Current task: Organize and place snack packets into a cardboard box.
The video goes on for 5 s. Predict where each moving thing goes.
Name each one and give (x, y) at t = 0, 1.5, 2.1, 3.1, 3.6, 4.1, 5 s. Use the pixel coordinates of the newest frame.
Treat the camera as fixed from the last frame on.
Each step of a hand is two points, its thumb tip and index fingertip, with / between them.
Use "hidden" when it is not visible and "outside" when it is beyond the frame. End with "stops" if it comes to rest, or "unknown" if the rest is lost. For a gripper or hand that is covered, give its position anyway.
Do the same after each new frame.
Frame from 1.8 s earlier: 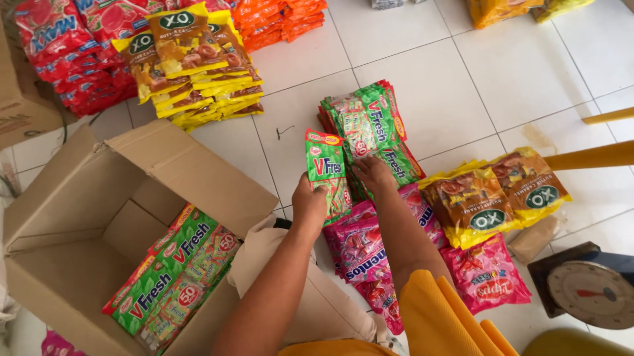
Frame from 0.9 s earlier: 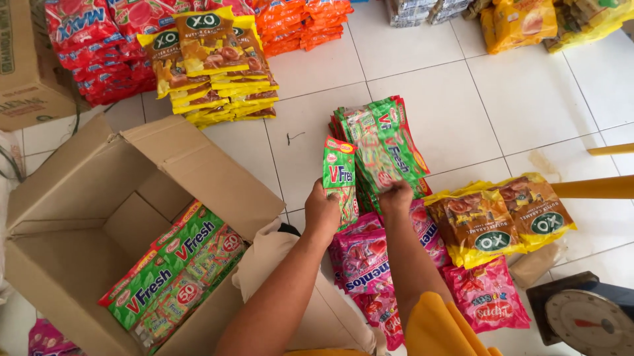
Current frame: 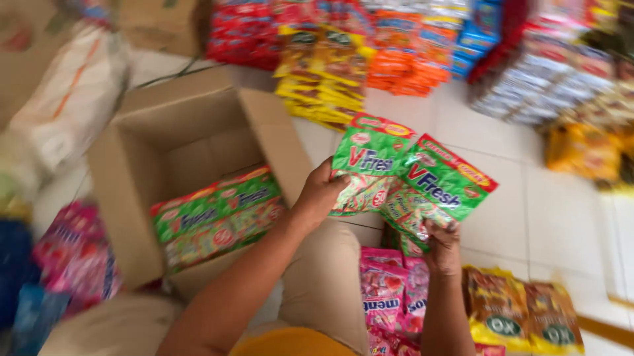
green V Fresh candy packet: (369, 163) (188, 236) (191, 230) (168, 227) stops
green V Fresh candy packet: (436, 190) (209, 223) (229, 208) (232, 203) stops
green V Fresh candy packet: (417, 173) (417, 173) (417, 173) (417, 173) (417, 173) (417, 173) (381, 219)
left hand: (350, 178)/(352, 160) (175, 247)/(153, 230) (197, 256)/(181, 224) (243, 230)/(243, 223) (395, 213)/(394, 211) (390, 207)/(387, 207) (390, 210)/(389, 208)
right hand: (427, 223)/(441, 203) (254, 222)/(262, 195) (256, 229)/(250, 201) (265, 221)/(265, 210) (379, 220)/(377, 213) (400, 204)/(402, 202) (403, 233)/(390, 221)

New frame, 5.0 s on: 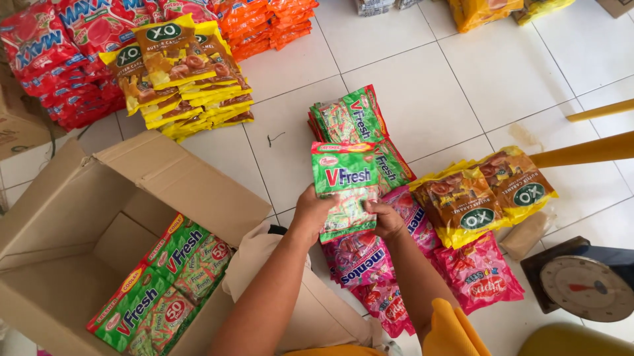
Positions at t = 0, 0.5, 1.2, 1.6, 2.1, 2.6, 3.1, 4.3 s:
green V Fresh candy packet: (346, 190) (322, 183) (324, 179) (324, 177) (303, 178) (155, 243) (133, 322) (136, 315)
green V Fresh candy packet: (352, 119) (352, 119) (361, 125) (372, 164) (347, 197) (146, 294) (114, 334) (161, 276)
left hand: (341, 191)/(340, 186) (319, 188)/(314, 181) (321, 187)/(316, 179) (317, 185)/(312, 176) (282, 201)/(277, 186) (126, 290)/(117, 274) (96, 348)/(92, 347) (170, 329)/(132, 313)
right hand: (369, 199)/(353, 190) (363, 156)/(363, 152) (364, 155)/(365, 157) (380, 180)/(378, 174) (363, 203)/(371, 179) (221, 257)/(204, 216) (161, 299)/(148, 268) (200, 288)/(170, 265)

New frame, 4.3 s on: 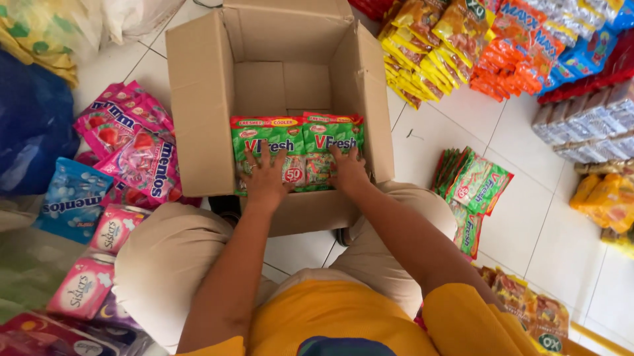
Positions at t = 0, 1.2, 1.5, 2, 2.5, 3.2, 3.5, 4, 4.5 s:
green V Fresh candy packet: (269, 153) (229, 157) stops
green V Fresh candy packet: (333, 150) (304, 155) stops
open cardboard box: (287, 114) (287, 114) (287, 114) (287, 114) (287, 114) (283, 126) (272, 106) (272, 104) (288, 117)
left hand: (293, 189)/(284, 151) (508, 223)/(512, 218) (503, 227)/(504, 223) (495, 220)/(492, 217) (488, 229)/(486, 224) (320, 220)/(319, 209) (294, 215)/(297, 203) (278, 220)/(287, 215) (285, 212)/(294, 205)
right hand: (329, 184)/(331, 148) (464, 223)/(468, 217) (463, 222)/(462, 215) (449, 194)/(440, 193) (447, 205)/(445, 207) (361, 197)/(367, 162) (349, 185)/(349, 169) (341, 191)/(338, 183) (398, 261)/(398, 252)

